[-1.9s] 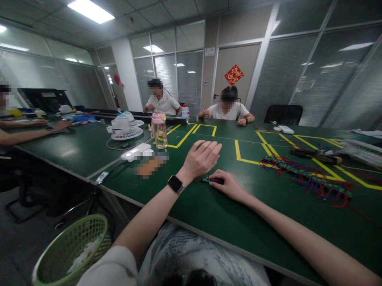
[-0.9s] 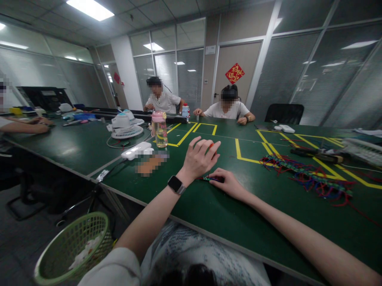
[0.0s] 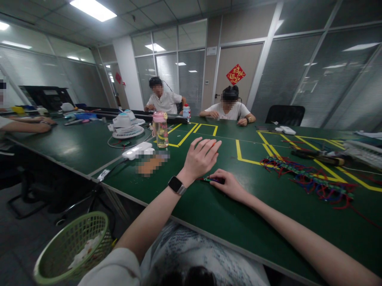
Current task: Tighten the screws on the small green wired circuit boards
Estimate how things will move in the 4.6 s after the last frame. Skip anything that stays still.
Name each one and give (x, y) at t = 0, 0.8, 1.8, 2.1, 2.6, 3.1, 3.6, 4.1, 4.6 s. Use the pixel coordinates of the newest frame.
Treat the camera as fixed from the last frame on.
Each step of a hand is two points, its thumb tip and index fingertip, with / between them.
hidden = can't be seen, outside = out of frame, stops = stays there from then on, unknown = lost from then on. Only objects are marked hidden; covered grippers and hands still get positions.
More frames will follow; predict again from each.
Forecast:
right hand: (211, 182)/(207, 180) (184, 210)/(171, 194) (181, 203)/(175, 183) (183, 207)/(175, 193) (185, 211)/(172, 202) (186, 213)/(173, 201) (188, 209)/(175, 200) (188, 221)/(186, 217) (219, 190)/(212, 186)

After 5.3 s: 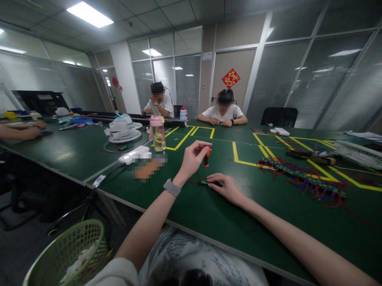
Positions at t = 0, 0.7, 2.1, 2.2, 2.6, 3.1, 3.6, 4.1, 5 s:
left hand: (209, 148)/(212, 146) (217, 153)/(220, 149) (212, 149)/(216, 143) (211, 147)/(216, 142) (213, 149)/(215, 145) (211, 148)/(212, 146) (210, 149)/(211, 144) stops

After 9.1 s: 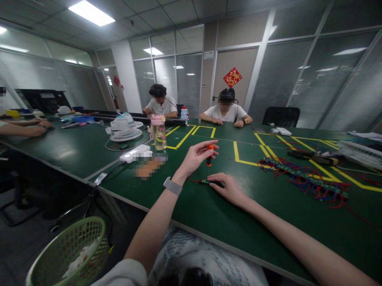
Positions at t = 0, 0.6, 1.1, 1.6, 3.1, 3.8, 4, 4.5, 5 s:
left hand: (214, 151)/(218, 141) (211, 148)/(213, 139) (208, 146)/(213, 139) (205, 144)/(211, 138) (212, 148)/(213, 141) (212, 148)/(213, 142) (207, 145)/(213, 139) (210, 147)/(213, 141) (210, 147)/(213, 140)

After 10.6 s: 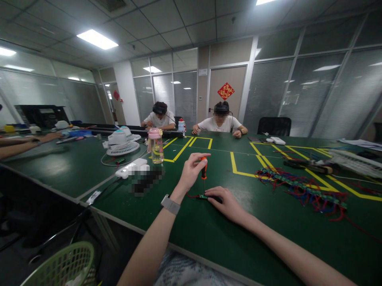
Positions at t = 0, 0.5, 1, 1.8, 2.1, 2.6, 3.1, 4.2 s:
orange and black screwdriver: (204, 174) (204, 174) (205, 175) (206, 175) (204, 175) (204, 173) (188, 163) (202, 190)
small green wired circuit board: (203, 197) (203, 197) (203, 196) (203, 196) (204, 197) (203, 197) (203, 196) (214, 194)
left hand: (208, 161)/(210, 155) (206, 159)/(209, 153) (209, 162)/(212, 155) (210, 163)/(211, 155) (209, 163)/(210, 156) (207, 160)/(207, 153) (198, 160)/(197, 156) (207, 198)/(210, 195)
right hand: (209, 199)/(203, 196) (209, 199)/(203, 196) (209, 199)/(204, 196) (210, 199)/(204, 196) (210, 198)/(206, 193) (210, 200)/(204, 198) (211, 198)/(205, 197) (220, 193)/(217, 195)

